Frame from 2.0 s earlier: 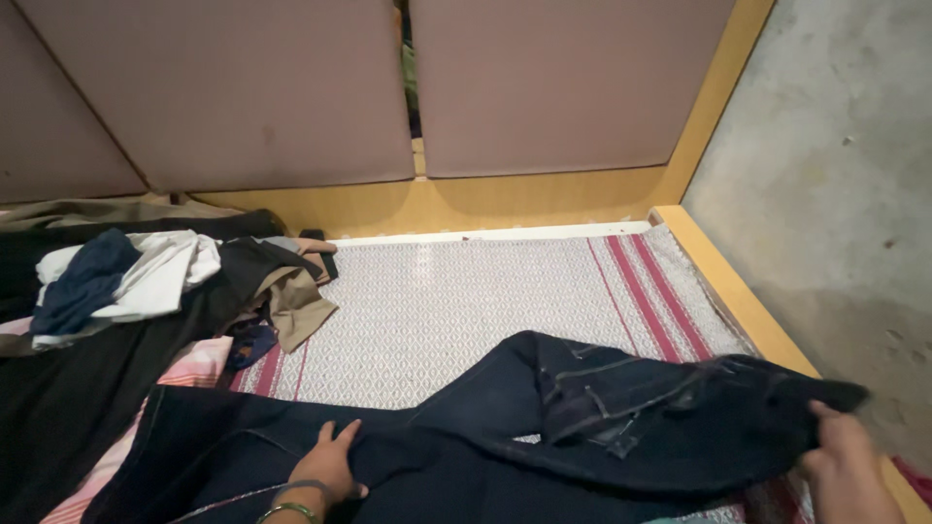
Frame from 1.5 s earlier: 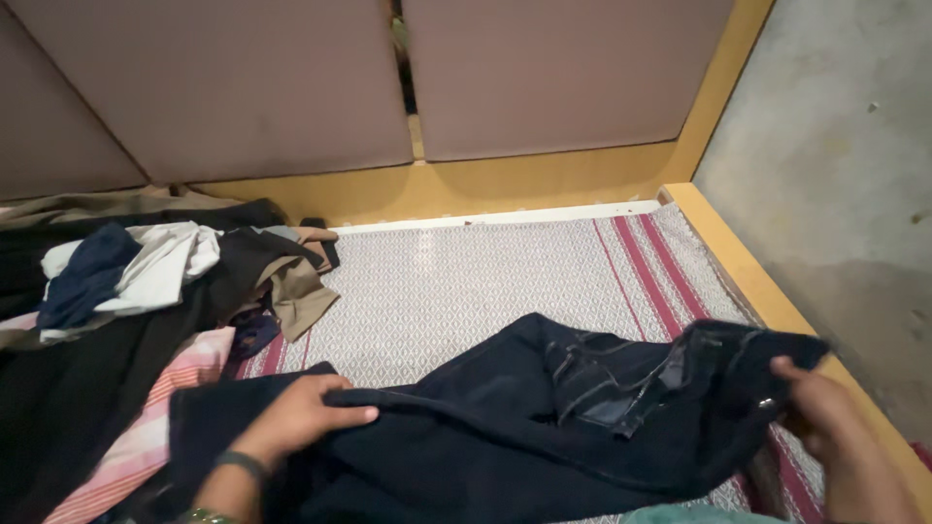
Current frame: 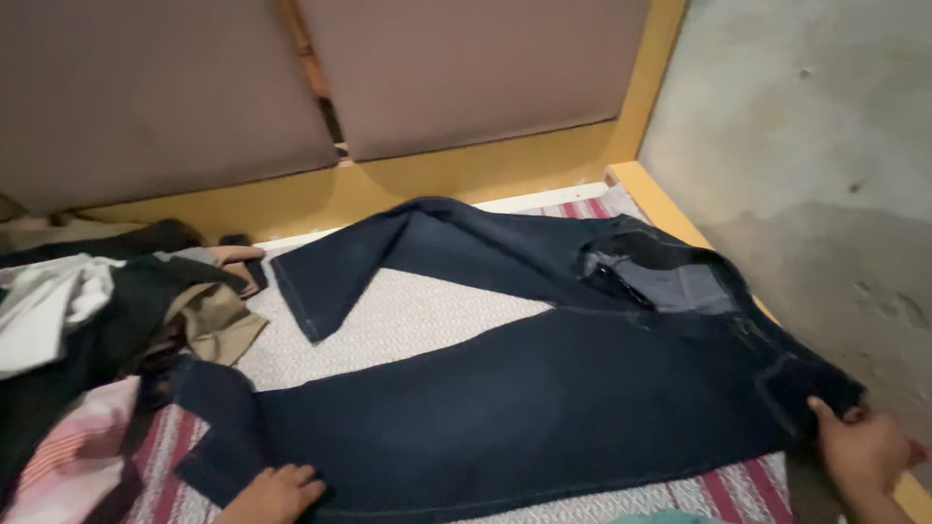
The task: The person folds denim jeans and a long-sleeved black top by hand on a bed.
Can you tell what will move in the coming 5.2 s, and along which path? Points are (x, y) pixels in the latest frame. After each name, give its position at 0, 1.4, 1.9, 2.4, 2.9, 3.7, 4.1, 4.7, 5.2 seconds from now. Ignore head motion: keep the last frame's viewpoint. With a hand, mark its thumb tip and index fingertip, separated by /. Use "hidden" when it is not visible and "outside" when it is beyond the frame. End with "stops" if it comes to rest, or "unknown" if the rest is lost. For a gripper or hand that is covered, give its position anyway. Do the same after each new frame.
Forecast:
dark blue denim jeans: (524, 371) (530, 362) (509, 355) (523, 354) (521, 341) (521, 330) (532, 325) stops
left hand: (302, 501)/(322, 484) (190, 481)/(163, 492) (166, 443)/(141, 423) (489, 443)/(468, 381) (397, 357)/(373, 321) (593, 399)/(576, 337) stops
right hand: (810, 397)/(849, 423) (497, 403)/(527, 361) (390, 475)/(425, 397) (643, 394)/(632, 340) (652, 376)/(660, 324) (656, 368)/(662, 327) (634, 352)/(642, 302) (631, 335)/(646, 296) (689, 268)/(711, 263)

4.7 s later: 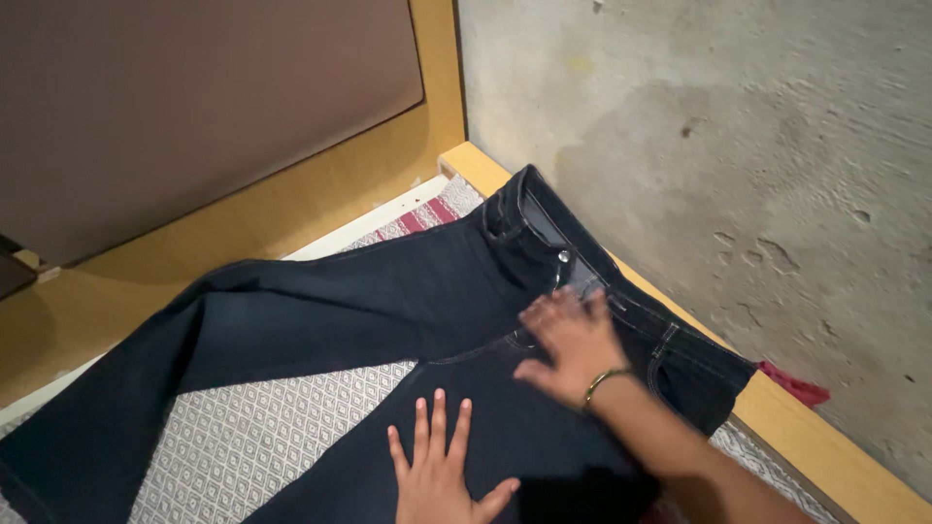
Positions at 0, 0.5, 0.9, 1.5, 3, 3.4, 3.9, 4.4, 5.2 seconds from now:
dark blue denim jeans: (415, 396) (414, 405) (411, 405) (409, 404) (410, 407) (407, 408) (407, 403) (408, 414) (411, 426)
left hand: (515, 481)/(461, 403) (516, 478)/(464, 401) (514, 480)/(464, 403) (510, 488)/(463, 407) (510, 480)/(463, 400) (514, 480)/(463, 396) (518, 469)/(462, 396) (373, 492)/(331, 438) outside/(532, 467)
right hand: (528, 372)/(531, 316) (565, 267)/(585, 253) (592, 274)/(616, 275) (614, 295)/(624, 282) (450, 460)/(428, 391) (568, 364)/(574, 305) (559, 401)/(563, 338) (560, 397)/(565, 338) (601, 419)/(606, 356)

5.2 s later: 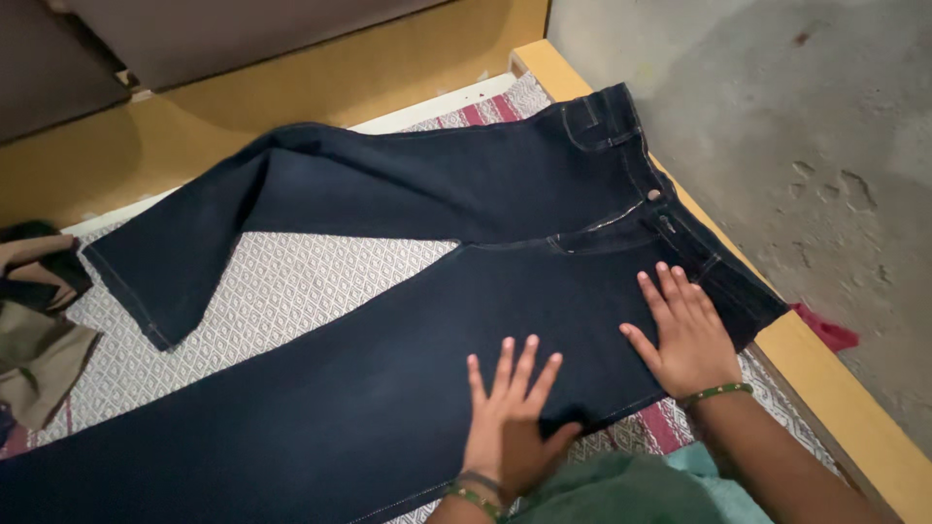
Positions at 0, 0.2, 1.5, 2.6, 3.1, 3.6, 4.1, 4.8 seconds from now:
dark blue denim jeans: (444, 303) (450, 314) (467, 318) (453, 321) (447, 310) (451, 279) (454, 281) (486, 324)
left hand: (578, 430)/(552, 353) (582, 439)/(556, 366) outside/(189, 454) (170, 423)/(113, 408) (203, 416)/(156, 379) (260, 240)/(234, 212) (386, 253)/(371, 212) (294, 292)/(307, 246)
right hand: (626, 328)/(646, 273) (616, 333)/(641, 284) (502, 389)/(478, 334) (497, 398)/(469, 342) (481, 391)/(462, 330) (530, 190)/(527, 168) (576, 137)/(578, 107) (773, 350)/(758, 319)

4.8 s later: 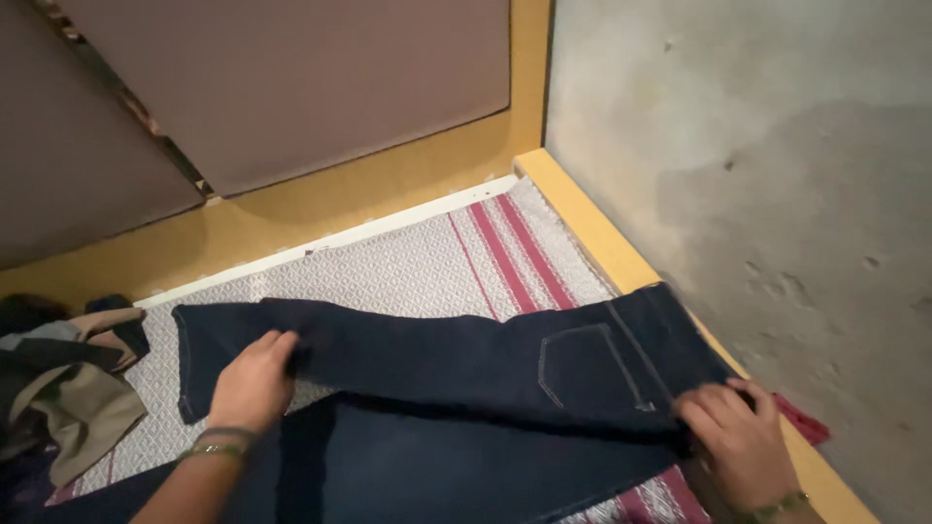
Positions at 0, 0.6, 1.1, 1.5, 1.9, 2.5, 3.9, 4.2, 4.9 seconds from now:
dark blue denim jeans: (437, 408) (419, 449) (430, 447) (432, 436) (437, 425) (442, 402) (410, 451) (409, 461) (408, 465)
left hand: (281, 374)/(296, 337) outside/(306, 509) (384, 461)/(382, 454) (485, 353)/(466, 366) (453, 326)/(444, 327) (560, 457)/(521, 377) (211, 507)/(229, 502) (212, 433)/(228, 443) outside
right hand: (698, 442)/(679, 412) (707, 452)/(705, 415) (700, 411)/(689, 402) (567, 416)/(585, 356) (565, 417)/(582, 354) (558, 394)/(545, 333) (444, 439)/(463, 394) (443, 446)/(464, 399) (432, 451)/(456, 400)

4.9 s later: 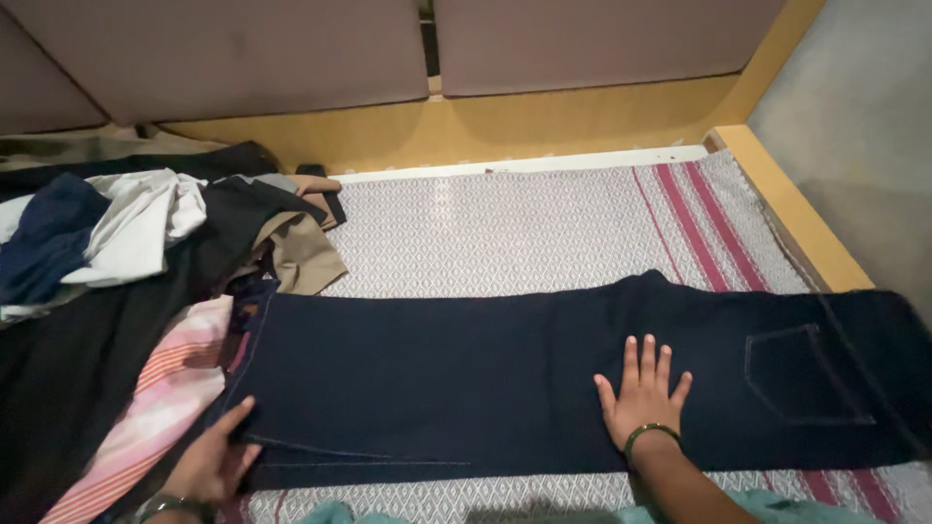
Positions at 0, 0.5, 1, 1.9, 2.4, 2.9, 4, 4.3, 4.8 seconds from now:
dark blue denim jeans: (568, 381) (564, 383) (559, 379) (590, 358) (605, 368) (588, 376) (581, 380) (574, 372) (585, 372)
left hand: (247, 410)/(252, 414) (252, 402)/(232, 415) (249, 383)/(211, 376) (620, 292)/(620, 278) (657, 286)/(632, 286) (686, 394)/(675, 330) (573, 481)/(592, 435) (498, 419)/(503, 389) (289, 331)/(261, 331)
right hand: (601, 377)/(636, 338) (591, 389)/(626, 347) (584, 389)/(624, 344) (695, 434)/(670, 363) (697, 434)/(672, 365) (696, 433)/(669, 367) (566, 449)/(535, 382) (548, 388)/(554, 322) (535, 381)/(552, 316)

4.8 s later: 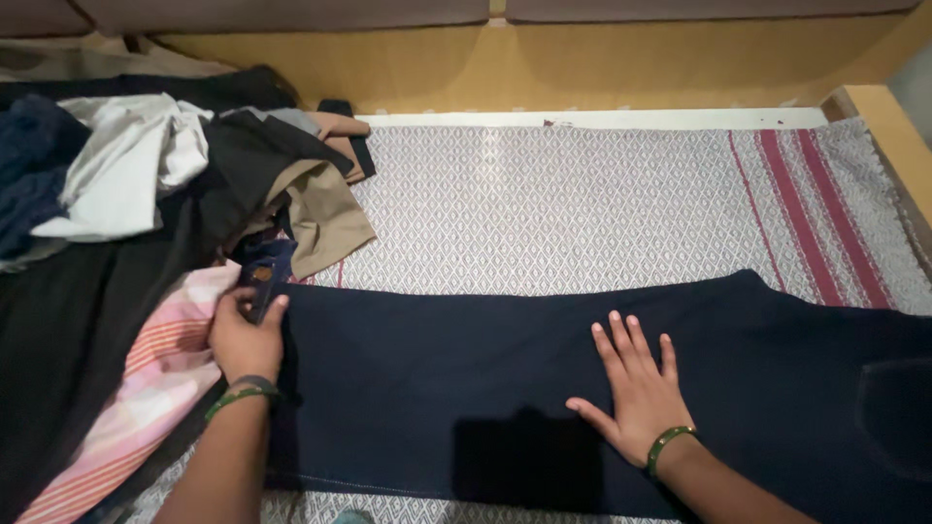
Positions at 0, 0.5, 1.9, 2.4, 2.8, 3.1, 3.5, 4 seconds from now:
left hand: (283, 302)/(251, 299) (277, 293)/(261, 298) (566, 422)/(576, 348) (407, 376)/(398, 316) (343, 416)/(308, 349) (382, 395)/(351, 335) (411, 350)/(390, 292) (347, 354)/(306, 311)
right hand: (570, 401)/(600, 324) (570, 399)/(599, 324) (572, 411)/(582, 330) (568, 407)/(580, 328) (574, 395)/(585, 326) (553, 407)/(571, 336) (587, 395)/(571, 326) (721, 369)/(731, 311)

